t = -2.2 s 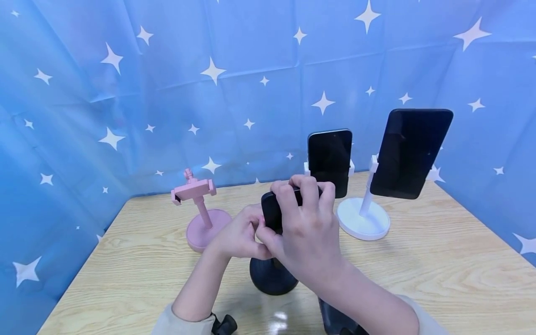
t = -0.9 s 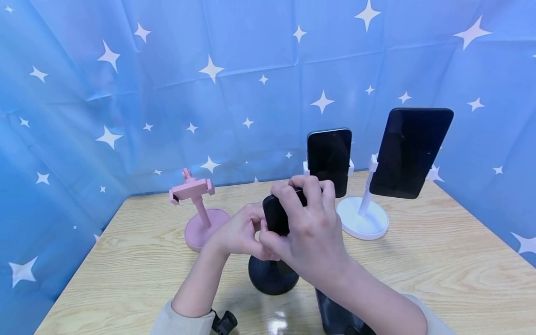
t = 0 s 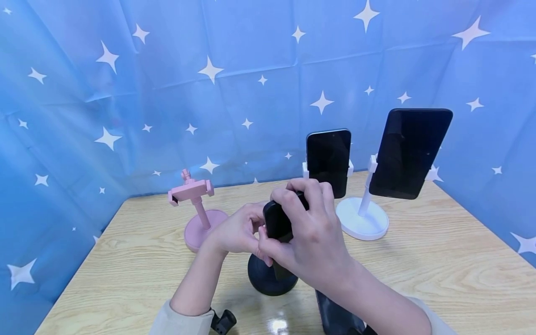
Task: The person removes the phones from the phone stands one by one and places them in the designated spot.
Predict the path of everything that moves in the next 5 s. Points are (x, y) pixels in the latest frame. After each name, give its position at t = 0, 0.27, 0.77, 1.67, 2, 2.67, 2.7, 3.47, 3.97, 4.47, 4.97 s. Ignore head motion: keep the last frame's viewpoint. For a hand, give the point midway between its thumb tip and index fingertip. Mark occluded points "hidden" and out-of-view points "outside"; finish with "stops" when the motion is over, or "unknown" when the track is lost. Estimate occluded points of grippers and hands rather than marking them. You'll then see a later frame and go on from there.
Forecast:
black smartphone: (283, 231) (284, 233) (286, 235) (290, 241) (290, 241) (331, 240) (333, 240) (378, 290) (379, 289) (381, 291) (376, 291)
black phone stand: (270, 258) (270, 258) (270, 258) (272, 263) (271, 264) (273, 243) (272, 241) (261, 213) (257, 210) stops
right hand: (276, 214) (275, 215) (277, 219) (280, 217) (282, 227) (323, 221) (325, 220) (353, 247) (355, 249) (355, 255) (354, 257)

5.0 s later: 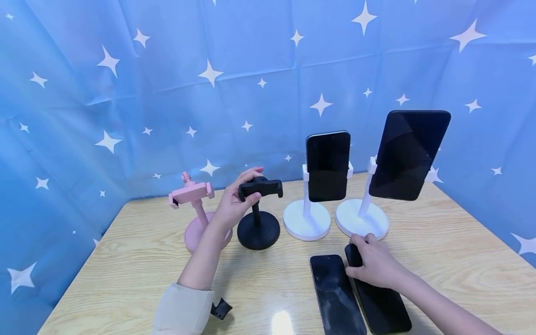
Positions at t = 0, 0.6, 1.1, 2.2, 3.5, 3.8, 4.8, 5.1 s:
white phone stand: (307, 201) (307, 201) (307, 201) (307, 201) (307, 201) (307, 201) (323, 207) (322, 216)
left hand: (269, 186) (269, 188) (269, 188) (268, 182) (310, 197) (315, 172) (324, 172) (323, 178)
right hand: (354, 258) (352, 262) (353, 263) (357, 260) (356, 178) (352, 164) (352, 171) (357, 177)

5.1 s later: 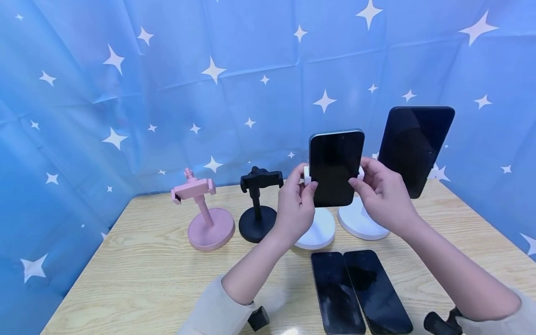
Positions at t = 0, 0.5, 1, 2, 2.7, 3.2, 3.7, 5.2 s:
smartphone with light blue edge: (335, 168) (329, 186) (308, 209) (301, 223) (298, 222) (284, 220) (283, 220) (300, 231)
white phone stand: (317, 213) (298, 233) (278, 254) (275, 262) (274, 262) (274, 260) stops
left hand: (323, 175) (311, 195) (292, 225) (285, 234) (297, 228) (288, 235) (292, 234) (299, 233)
right hand: (358, 175) (352, 194) (331, 209) (326, 222) (291, 220) (281, 201) (283, 204) (290, 214)

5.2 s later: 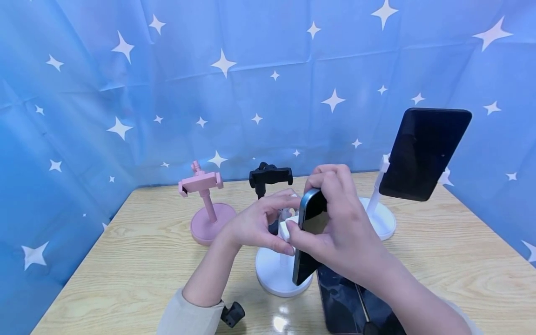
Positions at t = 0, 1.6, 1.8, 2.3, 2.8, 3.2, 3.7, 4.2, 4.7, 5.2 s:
smartphone with light blue edge: (312, 229) (349, 234) (367, 243) (422, 285) (432, 297) (429, 299) (428, 297) (426, 295) stops
white phone stand: (284, 255) (289, 252) (291, 250) (300, 233) (313, 221) (315, 202) (312, 200) stops
left hand: (309, 232) (316, 219) (318, 216) (325, 200) (345, 185) (348, 167) (345, 167) stops
right hand: (302, 212) (340, 215) (351, 212) (391, 245) (402, 262) (401, 265) (399, 264) (398, 260) stops

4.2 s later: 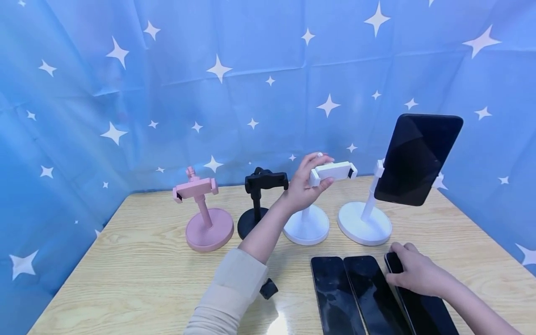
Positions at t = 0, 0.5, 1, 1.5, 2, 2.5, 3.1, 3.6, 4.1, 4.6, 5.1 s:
left hand: (340, 171) (339, 172) (338, 172) (338, 171) (333, 170) (334, 170) (334, 169) (330, 173) (326, 198) (370, 196) (389, 170)
right hand: (394, 264) (393, 263) (390, 262) (389, 261) (387, 258) (387, 257) (388, 258) (389, 260) (395, 266) (413, 239) (431, 174)

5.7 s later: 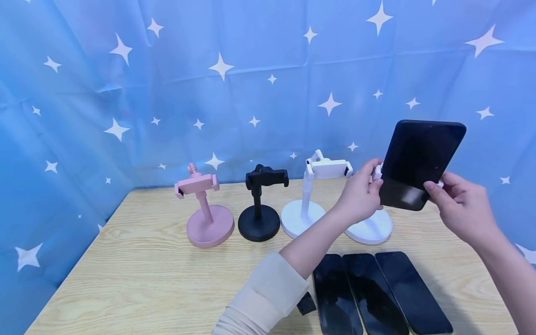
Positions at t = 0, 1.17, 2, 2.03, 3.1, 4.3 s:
large black smartphone: (420, 165) (412, 172) (353, 190) (351, 191) (308, 211) (304, 212)
white phone stand: (372, 210) (361, 226) (304, 245) (302, 246) (276, 261) (276, 266)
left hand: (391, 172) (379, 181) (324, 208) (322, 209) (287, 230) (311, 230)
right hand: (432, 182) (428, 185) (369, 207) (367, 207) (328, 222) (306, 210)

